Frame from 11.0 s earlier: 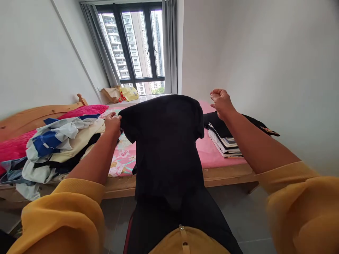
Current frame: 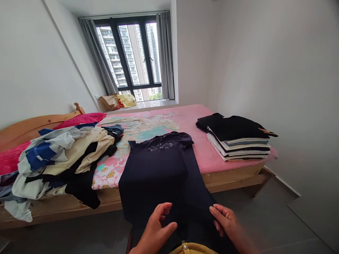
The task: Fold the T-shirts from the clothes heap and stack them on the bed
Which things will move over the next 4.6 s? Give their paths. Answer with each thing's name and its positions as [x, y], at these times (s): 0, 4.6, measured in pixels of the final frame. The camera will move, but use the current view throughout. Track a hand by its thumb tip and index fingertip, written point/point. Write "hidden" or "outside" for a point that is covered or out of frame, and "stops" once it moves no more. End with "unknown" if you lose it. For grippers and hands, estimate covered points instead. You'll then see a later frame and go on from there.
dark navy T-shirt: [164, 176] [173, 146]
left hand: [171, 223]/[170, 204] [129, 173]/[130, 174]
right hand: [209, 207]/[216, 220] [208, 160]/[210, 159]

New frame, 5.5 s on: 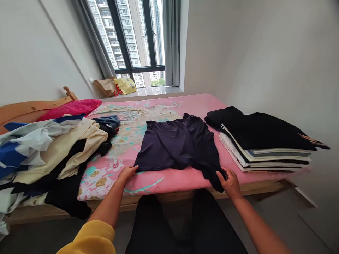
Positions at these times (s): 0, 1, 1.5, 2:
dark navy T-shirt: [179, 145] [175, 146] [172, 147] [171, 147]
right hand: [219, 173]/[222, 169] [232, 159]/[232, 159] [202, 182]/[203, 174] [201, 167]/[206, 166]

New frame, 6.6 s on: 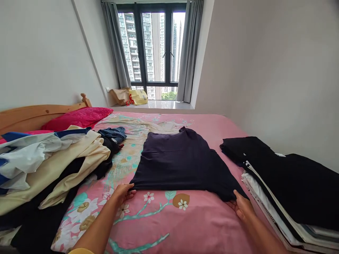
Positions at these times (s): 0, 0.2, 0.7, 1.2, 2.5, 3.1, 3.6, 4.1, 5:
dark navy T-shirt: [179, 162] [182, 167] [189, 202] [181, 204] [166, 182] [176, 188] [176, 188] [175, 175] [175, 187]
left hand: [134, 174]/[135, 175] [134, 186]/[133, 189] [116, 243]/[112, 239] [116, 243]/outside outside [113, 220]/[109, 232] [138, 171]/[141, 173] [141, 176]/[144, 174] [144, 173]/[144, 165]
right hand: [231, 189]/[233, 191] [240, 201]/[242, 206] outside outside [131, 173]/[132, 177] [136, 191]/[138, 180] [133, 184]/[132, 186] [145, 150]/[145, 148] [206, 191]/[208, 183]

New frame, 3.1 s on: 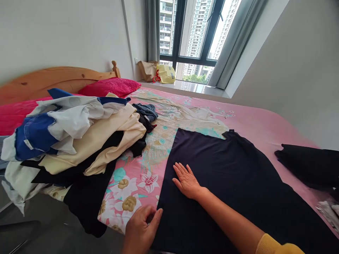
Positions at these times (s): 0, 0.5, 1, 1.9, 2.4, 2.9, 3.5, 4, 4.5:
dark navy T-shirt: [230, 190] [230, 190] [212, 169] [210, 182] [210, 182] [227, 185] [211, 175] [223, 177] [226, 177]
left hand: [160, 209]/[155, 220] [178, 156]/[181, 159] [180, 163]/[183, 162] [180, 159]/[179, 150] [199, 151]/[195, 149] [294, 167]/[292, 166] [251, 150]/[244, 145] [273, 145]/[268, 147] unknown
right hand: [175, 178]/[175, 166] [172, 170]/[170, 171] [178, 133]/[178, 130] [268, 204]/[268, 194] outside [310, 248]/[313, 248] [291, 218]/[290, 205] [314, 226]/[316, 225] [314, 204]/[308, 198]

